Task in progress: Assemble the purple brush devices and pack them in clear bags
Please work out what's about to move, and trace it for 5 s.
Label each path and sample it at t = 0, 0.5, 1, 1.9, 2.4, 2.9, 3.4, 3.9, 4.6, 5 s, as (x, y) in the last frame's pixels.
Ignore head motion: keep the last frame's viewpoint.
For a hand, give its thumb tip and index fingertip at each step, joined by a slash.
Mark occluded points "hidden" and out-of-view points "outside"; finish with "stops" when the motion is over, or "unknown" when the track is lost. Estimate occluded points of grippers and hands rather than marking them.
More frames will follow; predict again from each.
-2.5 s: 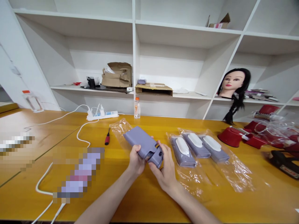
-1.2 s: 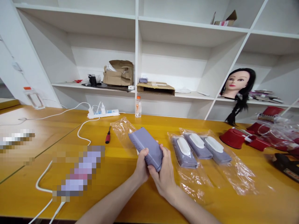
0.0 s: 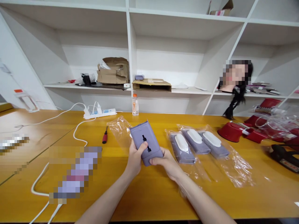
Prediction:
purple brush device body: (145, 141) (144, 140) (144, 141) (136, 138) (141, 141) (140, 141) (142, 143) (132, 136) (141, 140) (140, 141)
purple end cap: (153, 158) (151, 158) (150, 158) (146, 152) (153, 152) (153, 154) (154, 155) (143, 149) (147, 158) (146, 158)
left hand: (146, 141)/(143, 138) (146, 141)/(143, 136) (145, 140)/(143, 136) (135, 134)/(135, 133) (141, 140)/(142, 138) (138, 136)/(141, 135) (141, 141)/(143, 138) (132, 132)/(131, 130) (142, 139)/(140, 135) (139, 136)/(139, 133)
right hand: (151, 162)/(150, 153) (148, 164)/(146, 152) (148, 165)/(146, 155) (143, 163)/(155, 140) (146, 161)/(155, 139) (148, 160)/(156, 141) (147, 160)/(155, 144) (145, 152)/(145, 143) (146, 162)/(144, 153) (145, 169)/(142, 155)

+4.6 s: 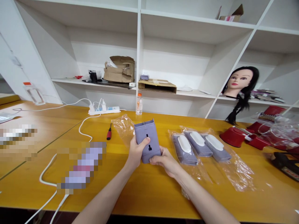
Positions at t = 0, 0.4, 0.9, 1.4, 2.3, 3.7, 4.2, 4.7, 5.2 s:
purple brush device body: (147, 139) (146, 140) (142, 137) (143, 137) (126, 129) (144, 154) stops
purple end cap: (152, 156) (151, 156) (152, 152) (151, 152) (131, 144) (131, 167) stops
white end insert: hidden hidden hidden hidden (143, 144) (158, 142) (159, 148) (160, 147) (155, 141)
left hand: (148, 137)/(146, 133) (146, 135)/(145, 132) (141, 132)/(142, 133) (141, 132)/(143, 134) (123, 124)/(124, 123) (147, 152)/(151, 144) (147, 155)/(151, 146) (148, 155)/(153, 144) (147, 150)/(151, 143)
right hand: (151, 160)/(149, 152) (150, 166)/(147, 153) (146, 160)/(153, 143) (145, 160)/(155, 143) (142, 147)/(141, 141) (160, 143)/(157, 134) (160, 150)/(156, 139) (160, 148)/(155, 139) (158, 138)/(150, 130)

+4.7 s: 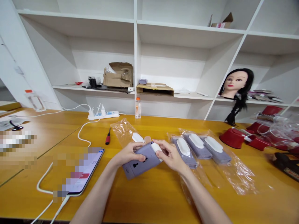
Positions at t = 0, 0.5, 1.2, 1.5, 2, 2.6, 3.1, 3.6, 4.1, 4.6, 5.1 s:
purple brush device body: (143, 159) (141, 159) (127, 137) (128, 136) (141, 144) (142, 146) (143, 146) (143, 147) (144, 148) (142, 147) (145, 151)
purple end cap: (128, 170) (128, 171) (131, 150) (133, 148) (144, 162) (144, 166) (145, 166) (144, 167) (145, 167) (143, 167) (144, 170)
white end insert: (157, 151) (152, 144) (119, 125) (120, 123) (139, 128) (141, 128) (142, 128) (143, 128) (143, 129) (143, 128) (145, 131)
white oval brush pad: (137, 138) (137, 138) (139, 131) (140, 129) (147, 140) (148, 145) (151, 145) (150, 145) (154, 144) (150, 147) (151, 149)
left hand: (145, 158)/(150, 148) (145, 154)/(148, 146) (123, 131)/(126, 131) (118, 132)/(124, 130) (138, 136)/(144, 134) (138, 137)/(146, 135) (137, 137)/(147, 135) (137, 137)/(146, 135) (137, 137)/(147, 137) (137, 137)/(148, 136) (139, 139)/(150, 140)
right hand: (157, 151)/(152, 142) (155, 141)/(147, 134) (136, 137)/(136, 137) (140, 132)/(143, 128) (146, 147)/(149, 134) (144, 151)/(150, 136) (148, 150)/(152, 135) (147, 151)/(150, 137) (151, 146)/(154, 136) (146, 151)/(150, 139) (150, 148)/(152, 141)

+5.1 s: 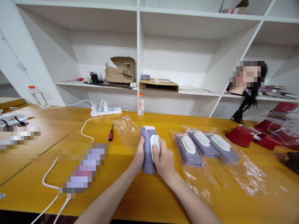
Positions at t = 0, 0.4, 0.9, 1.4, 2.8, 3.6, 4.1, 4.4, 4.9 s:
purple brush device body: (149, 148) (151, 151) (132, 136) hidden (144, 153) (132, 134) (148, 160) (147, 164) (148, 168)
purple end cap: (149, 168) (153, 171) (137, 149) hidden (136, 170) (136, 147) (138, 176) (134, 177) (131, 182)
white end insert: (149, 128) (151, 130) (123, 122) hidden (152, 133) (125, 120) (160, 144) (162, 149) (166, 157)
white oval brush pad: (156, 147) (157, 146) (131, 130) hidden (145, 152) (130, 131) (149, 158) (149, 163) (149, 172)
translucent pink cap: hidden hidden (152, 140) hidden (152, 132) (125, 119) (160, 142) (163, 148) (167, 156)
clear plastic bag: (127, 127) (127, 127) (127, 127) (127, 127) (127, 127) (143, 130) (163, 130) (165, 130) (164, 132)
left hand: (143, 136)/(154, 137) (146, 138)/(156, 139) (121, 127)/(134, 124) unknown
right hand: (155, 146)/(156, 138) (156, 144)/(157, 140) (158, 133)/(157, 130) unknown

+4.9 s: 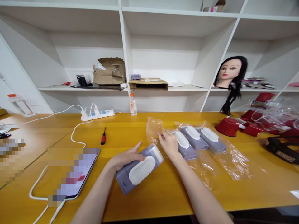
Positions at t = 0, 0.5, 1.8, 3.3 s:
purple brush device body: (141, 167) (142, 171) (135, 155) (148, 151)
purple end cap: (124, 182) (124, 185) (127, 171) (143, 168)
white end insert: (157, 154) (161, 159) (145, 138) (153, 132)
white oval brush pad: (142, 170) (144, 175) (138, 154) (148, 150)
translucent pink cap: (158, 153) (162, 159) (146, 136) hidden
clear plastic bag: (155, 130) (154, 133) (154, 124) (156, 118)
left hand: (144, 157)/(141, 143) (147, 162)/(151, 155) (139, 144)/(139, 147) (144, 140)/(147, 142)
right hand: (160, 134)/(161, 138) (153, 140)/(154, 143) (151, 142)/(151, 144) (153, 135)/(153, 133)

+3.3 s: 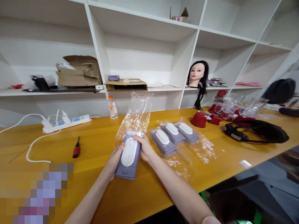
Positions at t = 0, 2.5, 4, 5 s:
purple brush device body: (130, 154) (129, 141) (130, 140) (134, 141)
purple end cap: (126, 172) (130, 151) (132, 150) (136, 151)
white oval brush pad: (129, 152) (129, 136) (130, 135) (134, 136)
clear plastic bag: (136, 118) (129, 144) (131, 144) (135, 147)
bagged purple brush device: (164, 141) (164, 141) (164, 141) (153, 134)
left hand: (125, 143)/(129, 144) (128, 157)/(126, 139) (132, 151)/(122, 138) (133, 155)/(131, 142)
right hand: (134, 137)/(134, 134) (134, 153)/(133, 141) (138, 154)/(140, 140) (147, 140)/(153, 130)

